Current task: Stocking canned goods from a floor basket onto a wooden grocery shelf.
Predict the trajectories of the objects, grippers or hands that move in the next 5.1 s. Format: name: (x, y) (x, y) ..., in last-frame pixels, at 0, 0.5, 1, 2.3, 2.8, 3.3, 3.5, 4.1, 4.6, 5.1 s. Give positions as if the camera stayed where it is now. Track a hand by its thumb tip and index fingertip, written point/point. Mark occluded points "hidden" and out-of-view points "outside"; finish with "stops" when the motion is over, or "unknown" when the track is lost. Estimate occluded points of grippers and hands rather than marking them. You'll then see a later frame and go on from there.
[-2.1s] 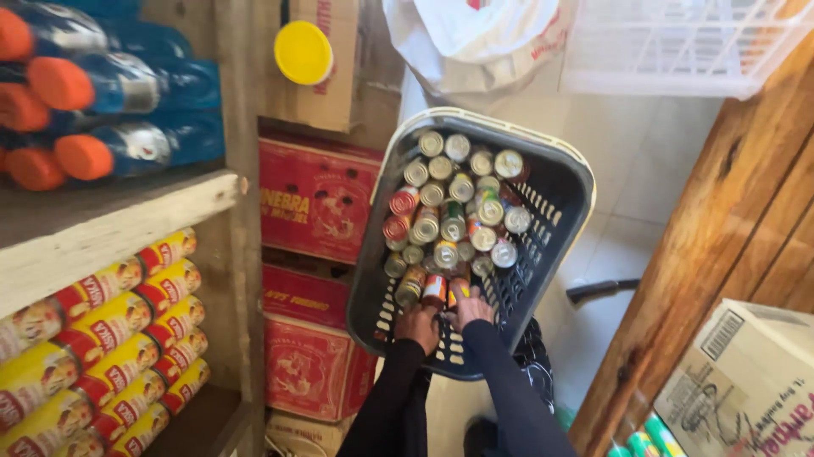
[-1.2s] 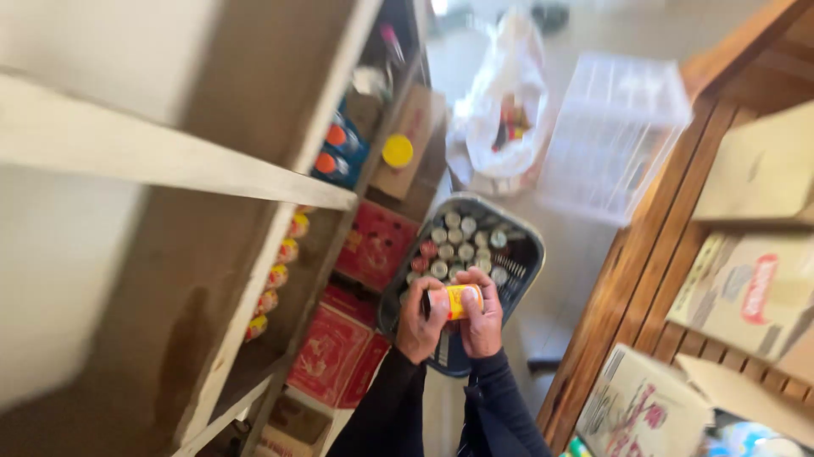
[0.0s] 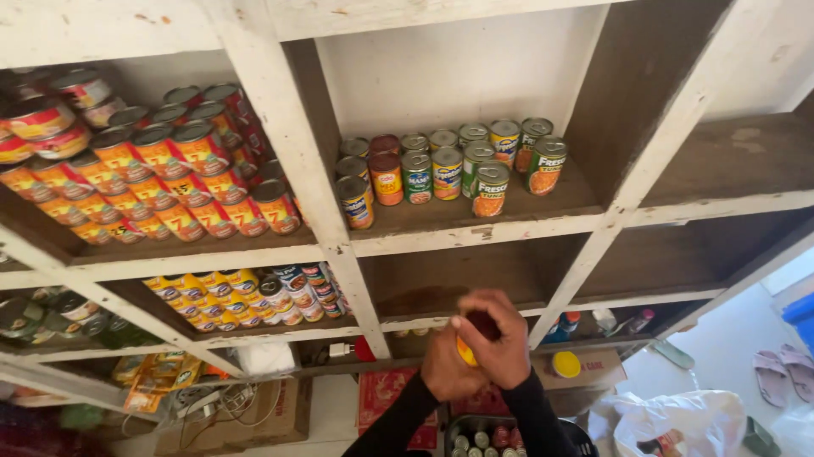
yellow and red meat loaf can: (474, 338) (443, 260) (400, 197) (391, 192) (390, 192) (388, 192) (387, 191) (386, 195) stops
left hand: (494, 365)/(486, 330) (418, 290)/(413, 241) (391, 204)/(397, 187) (387, 228)/(387, 208) (387, 226)/(385, 209) (388, 227)/(384, 210) (389, 227)/(388, 214) (400, 184)/(394, 154) (429, 152)/(390, 132) (457, 195)/(451, 183)
right hand: (457, 321)/(464, 305) (427, 276)/(434, 259) (392, 214)/(406, 183) (389, 212)/(406, 190) (394, 213)/(405, 188) (391, 213)/(406, 188) (391, 214)/(406, 192) (395, 222)/(408, 192) (381, 215)/(405, 201) (497, 194)/(513, 175)

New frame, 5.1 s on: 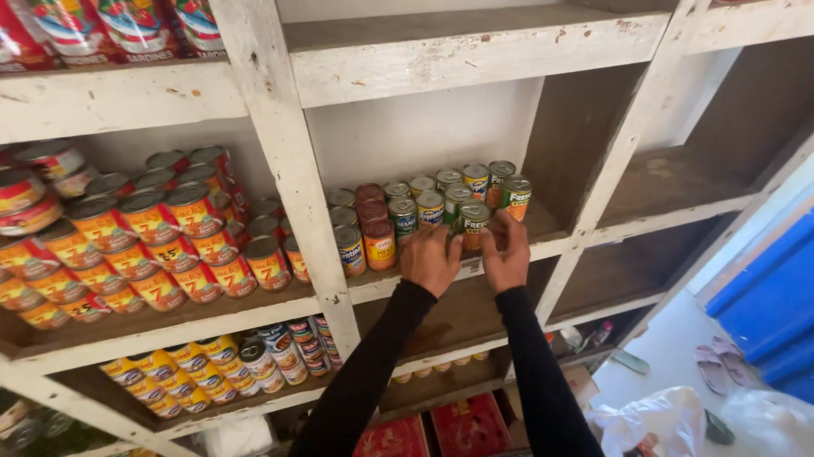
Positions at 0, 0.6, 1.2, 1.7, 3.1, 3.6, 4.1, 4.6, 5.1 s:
left hand: (456, 236)/(448, 225) (474, 253)/(439, 216) (484, 251)/(457, 223) (477, 256)/(456, 229) (514, 159)/(510, 162) (541, 337)/(542, 321) outside outside outside
right hand: (490, 231)/(502, 212) (505, 200)/(484, 196) (501, 194)/(467, 194) (524, 199)/(485, 195) (509, 214)/(525, 191) (544, 247)/(570, 214) outside outside outside

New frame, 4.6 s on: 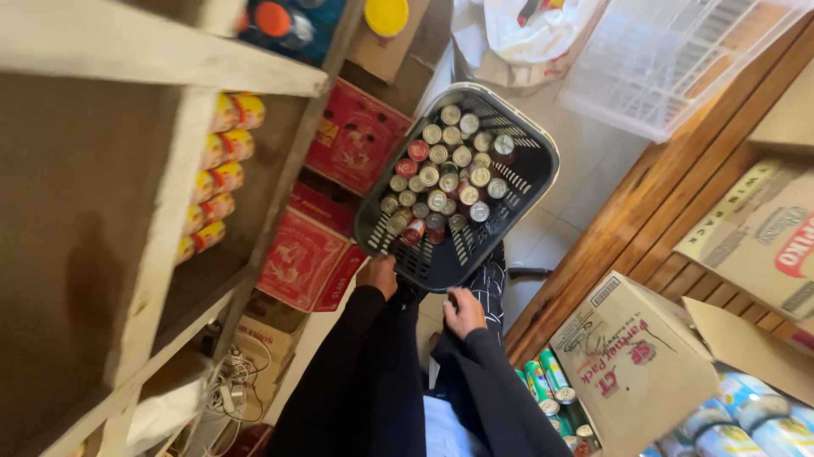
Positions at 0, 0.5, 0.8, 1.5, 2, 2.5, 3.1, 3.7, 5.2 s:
yellow and blue Argentina can: (397, 225) (397, 227) (397, 228) (429, 267) (377, 234) (284, 383) hidden hidden hidden
left hand: (391, 274)/(393, 262) (399, 234)/(402, 211) (405, 229)/(412, 211) (421, 250)/(422, 238) (261, 283)/(311, 235) unknown
right hand: (446, 301)/(448, 289) (453, 276)/(456, 263) (450, 277)/(452, 264) (440, 237)/(426, 238) (338, 346)/(369, 264) (206, 373)/(210, 368) unknown

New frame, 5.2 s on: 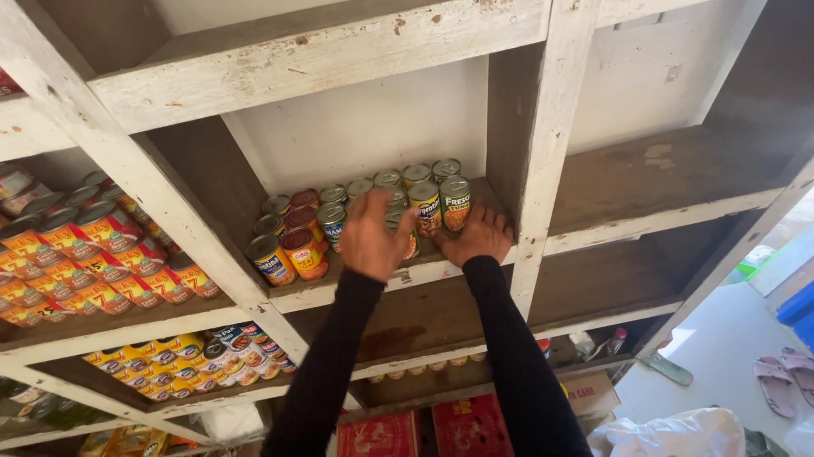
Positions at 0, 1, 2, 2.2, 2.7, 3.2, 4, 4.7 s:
left hand: (414, 211)/(388, 197) (416, 253)/(386, 242) (417, 264)/(380, 237) (406, 285)/(381, 267) outside outside outside outside
right hand: (434, 239)/(483, 199) (437, 243)/(483, 201) (456, 255)/(501, 217) (509, 361)/(543, 342) outside outside outside outside

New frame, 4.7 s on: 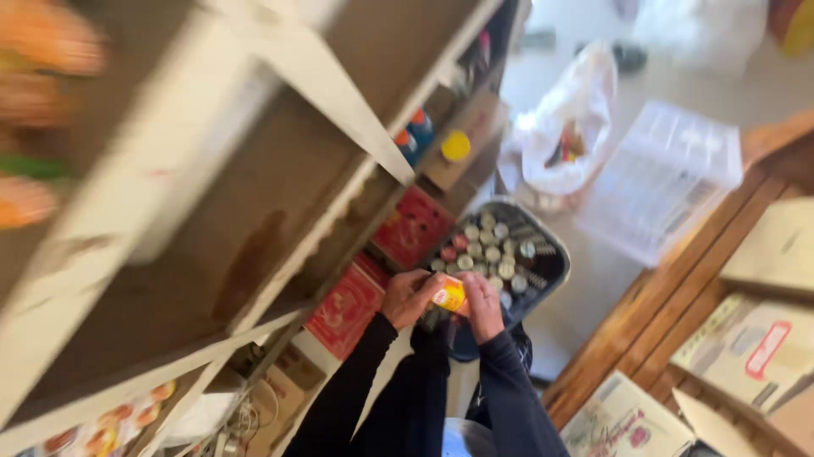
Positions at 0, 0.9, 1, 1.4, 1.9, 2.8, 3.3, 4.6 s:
orange can with dark red lid: (450, 294) (297, 355) (302, 380) outside (258, 430) (163, 332) (130, 320) outside
left hand: (440, 278)/(439, 290) (274, 398)/(267, 398) (244, 430)/(240, 431) outside outside (145, 389)/outside (122, 374)/outside outside
right hand: (464, 280)/(454, 275) (337, 291)/(324, 282) (319, 302)/(302, 303) (320, 400)/(278, 419) (280, 416)/(246, 362) (217, 322)/(170, 251) (201, 303)/(138, 234) outside

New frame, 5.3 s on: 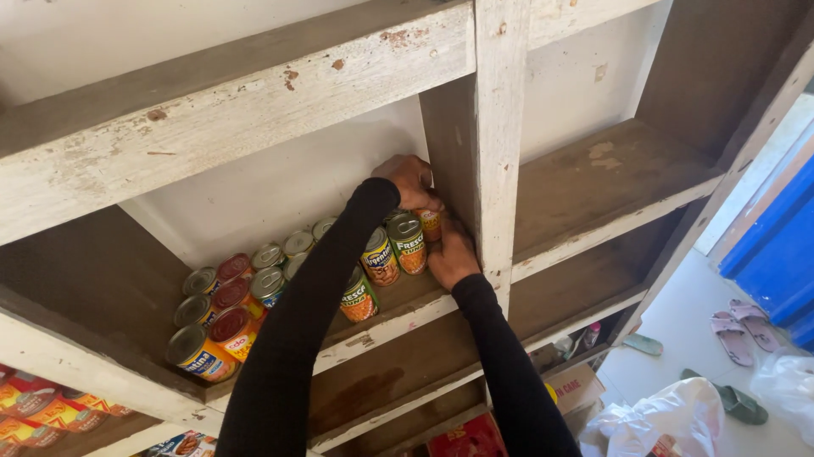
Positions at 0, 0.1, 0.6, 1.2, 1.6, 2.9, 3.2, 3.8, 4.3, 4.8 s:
left hand: (438, 207)/(424, 190) (440, 208)/(424, 191) (441, 206)/(426, 190) (415, 187)/(390, 164) (440, 420)/(436, 394) outside outside outside outside/(487, 447) (460, 452)/(462, 437)
right hand: (439, 245)/(441, 209) (438, 244)/(441, 206) (436, 243)/(442, 203) (448, 251)/(458, 208) (522, 409)/(525, 365) outside outside outside outside (515, 452)/outside

